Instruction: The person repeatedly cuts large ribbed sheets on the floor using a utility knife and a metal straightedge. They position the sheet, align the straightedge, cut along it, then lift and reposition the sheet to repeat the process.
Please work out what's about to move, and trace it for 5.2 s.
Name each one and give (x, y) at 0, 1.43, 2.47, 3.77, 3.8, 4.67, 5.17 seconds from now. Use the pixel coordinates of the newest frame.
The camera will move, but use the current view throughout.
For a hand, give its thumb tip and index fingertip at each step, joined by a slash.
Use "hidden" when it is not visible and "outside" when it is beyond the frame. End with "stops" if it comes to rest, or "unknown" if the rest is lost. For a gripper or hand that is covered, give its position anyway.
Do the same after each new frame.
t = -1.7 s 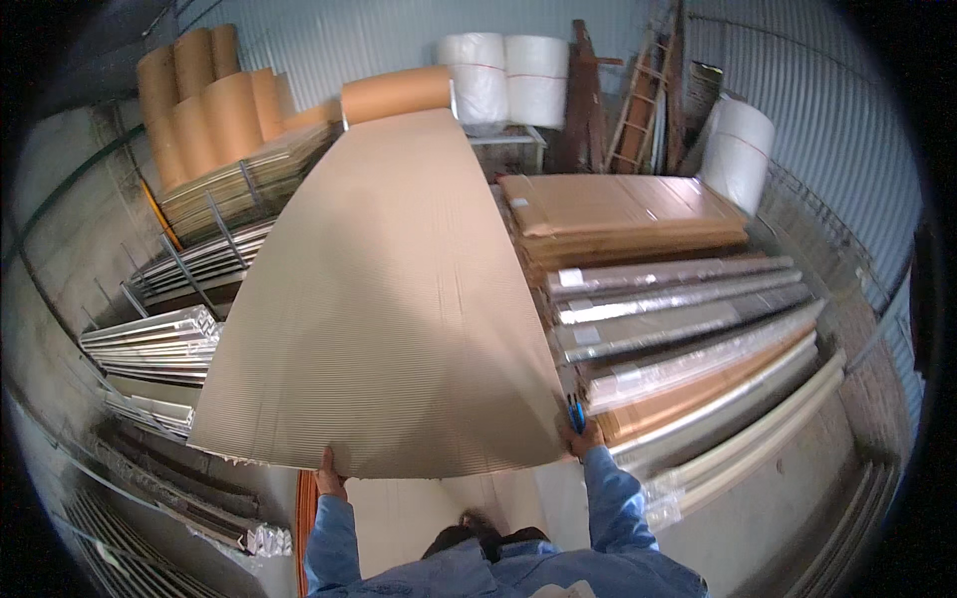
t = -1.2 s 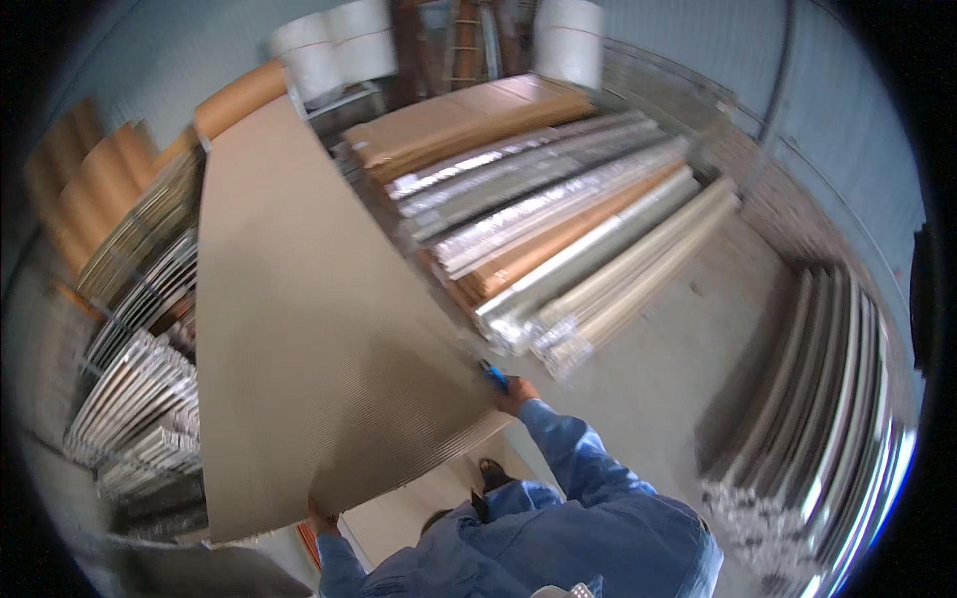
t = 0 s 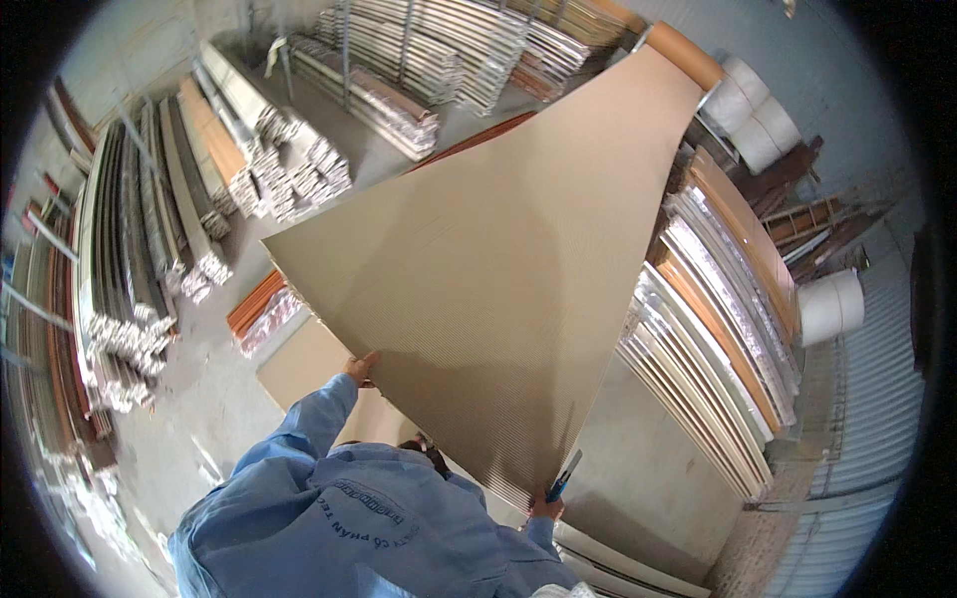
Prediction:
blue utility knife: (561, 483) (431, 585) outside (522, 457) (527, 453) (572, 300) (615, 225)
ribbed brown cardboard sheet: (486, 284) (399, 388) (402, 395) (550, 177) stops
left hand: (378, 351)/(376, 356) (338, 459)/(331, 466) (326, 445)/(319, 452) (336, 376)/(338, 380) (348, 367)/(349, 371) (532, 210)/(528, 210) (569, 164)/(570, 172)
right hand: (538, 486)/(541, 492) (415, 592)/(416, 595) outside (502, 460)/(502, 463) (507, 456)/(507, 458) (565, 304)/(564, 310) (616, 224)/(614, 229)

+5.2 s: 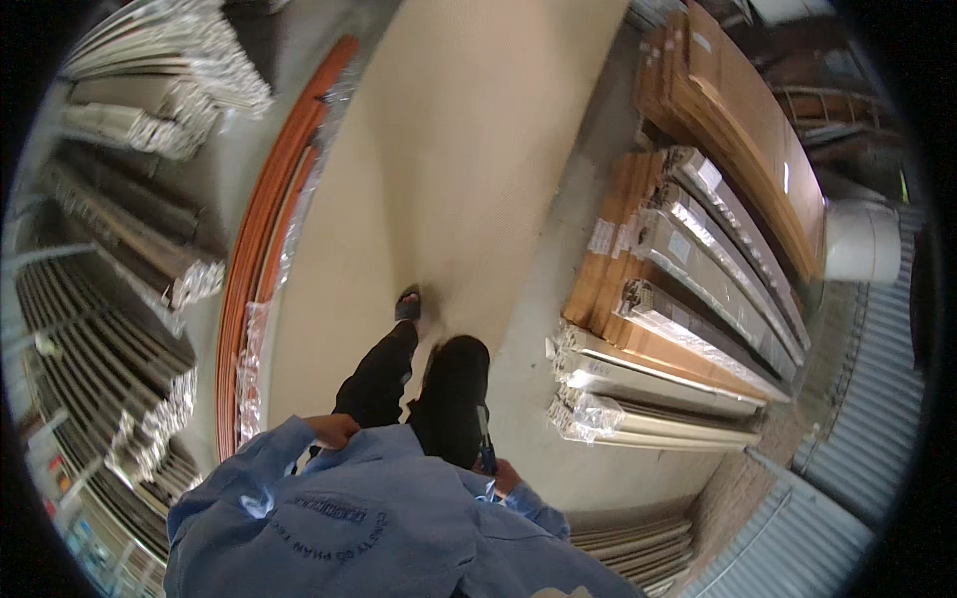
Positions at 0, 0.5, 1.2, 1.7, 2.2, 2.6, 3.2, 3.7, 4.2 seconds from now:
blue utility knife: (486, 446) (574, 220) (588, 198) (385, 107) (368, 118) (367, 119) (370, 119) (399, 127) (449, 143)
left hand: (353, 446)/(365, 444) (357, 179)/(353, 185) (329, 122)/(320, 119) (354, 124)/(342, 117) stops
right hand: (479, 467)/(478, 467) (565, 221)/(561, 221) (575, 194)/(584, 197) (396, 113)/(387, 101) (380, 121)/(366, 112) (384, 125)/(368, 116) (388, 123)/(374, 116) (422, 132)/(404, 124) (472, 148)/(452, 139)

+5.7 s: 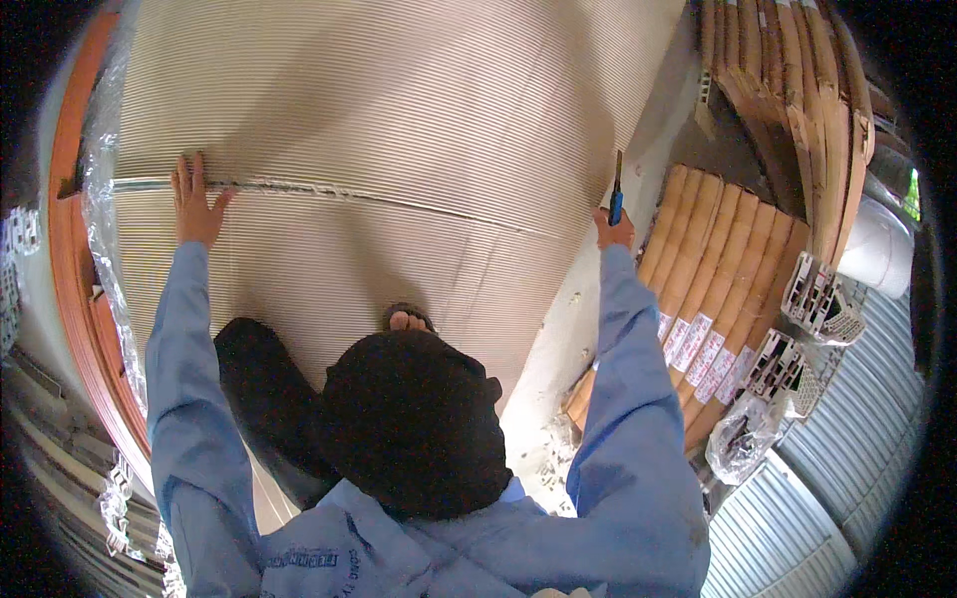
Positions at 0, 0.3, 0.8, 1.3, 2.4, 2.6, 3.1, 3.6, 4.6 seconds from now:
blue utility knife: (616, 199) (571, 256) (575, 258) (586, 254) (568, 139) (574, 136) (600, 145) stops
long metal straightedge: (344, 193) (344, 193) (344, 193) (344, 193) (322, 187) (317, 186) (326, 151) (321, 211) (345, 194)
left hand: (228, 187)/(199, 152) (226, 184)/(199, 150) (225, 185)/(201, 151) (223, 186)/(201, 151) (267, 216)/(255, 191) (267, 180)/(256, 167) (307, 157)/(309, 133) (334, 217)/(343, 195) (339, 205)/(341, 179)
right hand: (598, 213)/(611, 210) (576, 264)/(579, 248) (581, 270)/(582, 251) (594, 265)/(596, 249) (548, 152)/(591, 140) (549, 153)/(602, 151) (574, 155)/(604, 171) stops

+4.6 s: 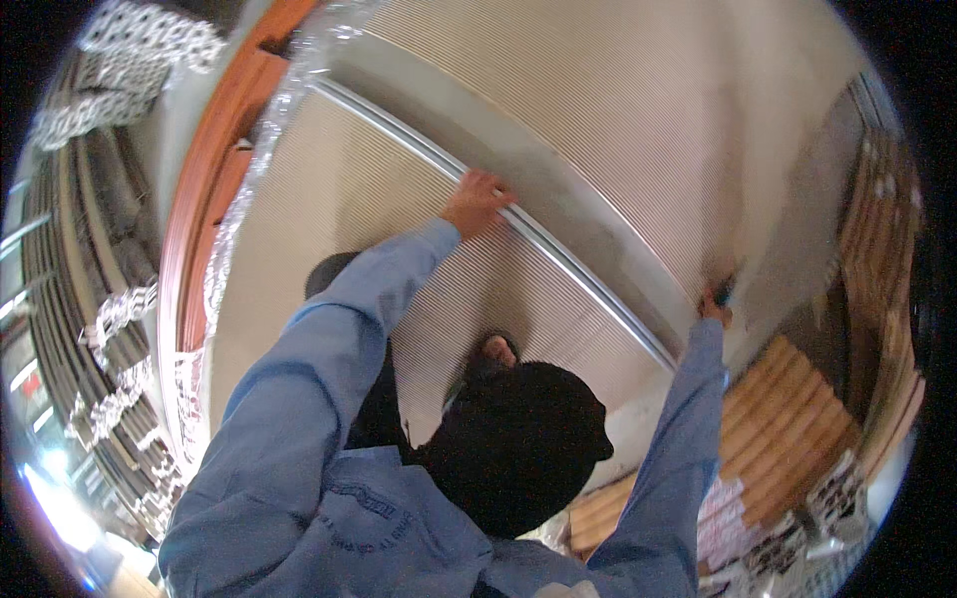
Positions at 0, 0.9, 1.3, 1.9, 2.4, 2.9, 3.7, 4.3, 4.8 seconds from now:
blue utility knife: (722, 292) (789, 370) outside outside outside outside outside outside outside
ribbed brown cardboard sheet: (636, 97) (705, 78) hidden hidden outside outside (255, 562) (270, 528) (289, 511)
long metal straightedge: (516, 214) (673, 363) stops
left hand: (501, 220)/(514, 200) (480, 53)/(523, 72) (202, 216)/(233, 197) (154, 574)/(154, 556) (209, 572)/(213, 567) (229, 574)/(234, 566) (242, 563)/(244, 558) (257, 542)/(259, 541) (269, 517)/(268, 512)
right hand: (703, 289)/(714, 309) (766, 358)/(764, 368) outside outside outside outside outside outside outside

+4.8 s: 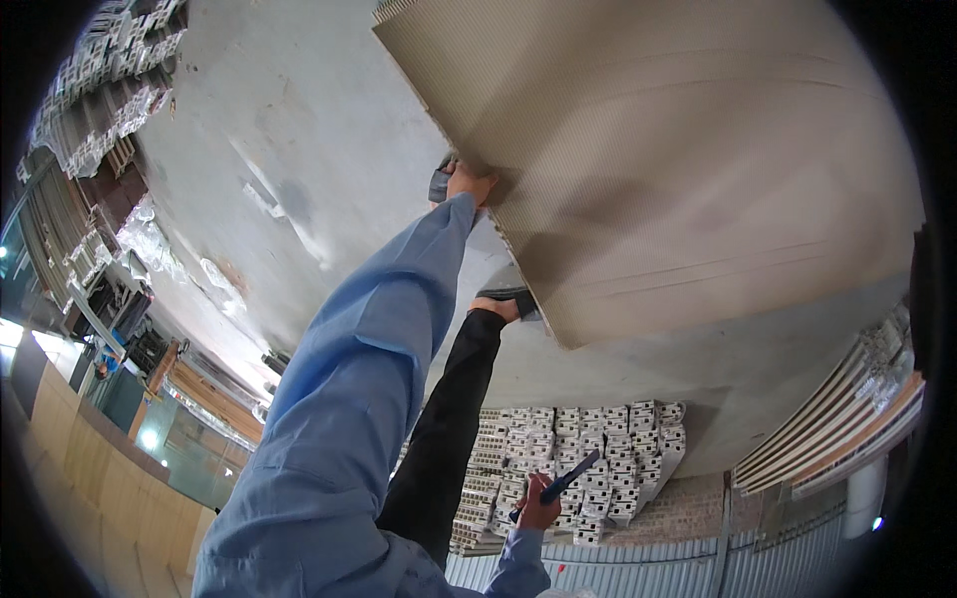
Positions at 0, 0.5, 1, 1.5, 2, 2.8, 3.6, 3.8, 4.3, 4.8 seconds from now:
blue utility knife: (561, 483) (557, 519) (523, 579) (554, 508) (750, 473) hidden hidden hidden hidden hidden
left hand: (493, 174)/(472, 167) (496, 168)/(472, 170) (484, 162)/(462, 163) (348, 227)/(343, 228) (728, 353)/(712, 292) unknown
right hand: (534, 478)/(538, 477) (532, 513)/(533, 512) (499, 575)/(497, 575) (529, 514)/(527, 513) (735, 480)/(730, 474) unknown

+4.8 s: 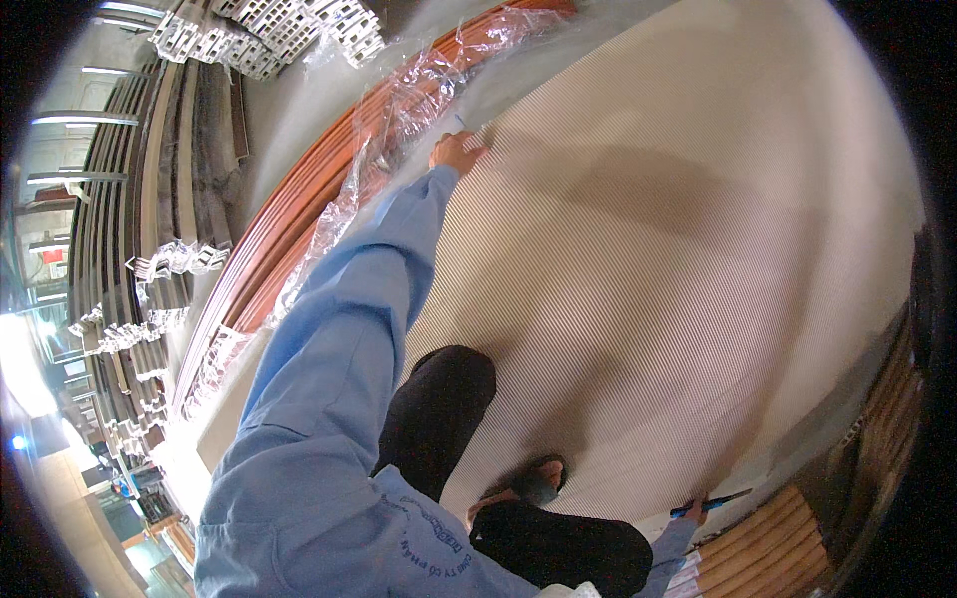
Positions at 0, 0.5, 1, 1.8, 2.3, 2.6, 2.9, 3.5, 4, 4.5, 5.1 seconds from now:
blue utility knife: (713, 502) (736, 494) (706, 508) (687, 288) (510, 159) (511, 167) (509, 170) (501, 166) (509, 161) (536, 194) (554, 222)
long metal straightedge: (473, 142) (497, 123) (480, 132) (476, 138) (484, 141) (483, 142) (482, 142) (481, 143) (485, 143) (483, 142) hidden
left hand: (486, 153)/(469, 133) (498, 123)/(500, 119) (484, 132)/(481, 127) (483, 143)/(478, 136) (489, 147)/(482, 140) (489, 149)/(482, 140) (487, 149)/(481, 141) (487, 149)/(477, 138) (489, 150)/(478, 138) (487, 145)/(477, 134) (510, 173)/(523, 146)
right hand: (705, 496)/(704, 492) (725, 486)/(727, 486) (700, 498)/(690, 505) (681, 323)/(697, 290) (518, 172)/(516, 146) (521, 180)/(517, 152) (520, 187)/(516, 156) (517, 196)/(508, 157) (522, 175)/(513, 151) (555, 208)/(543, 179) (569, 241)/(561, 211)

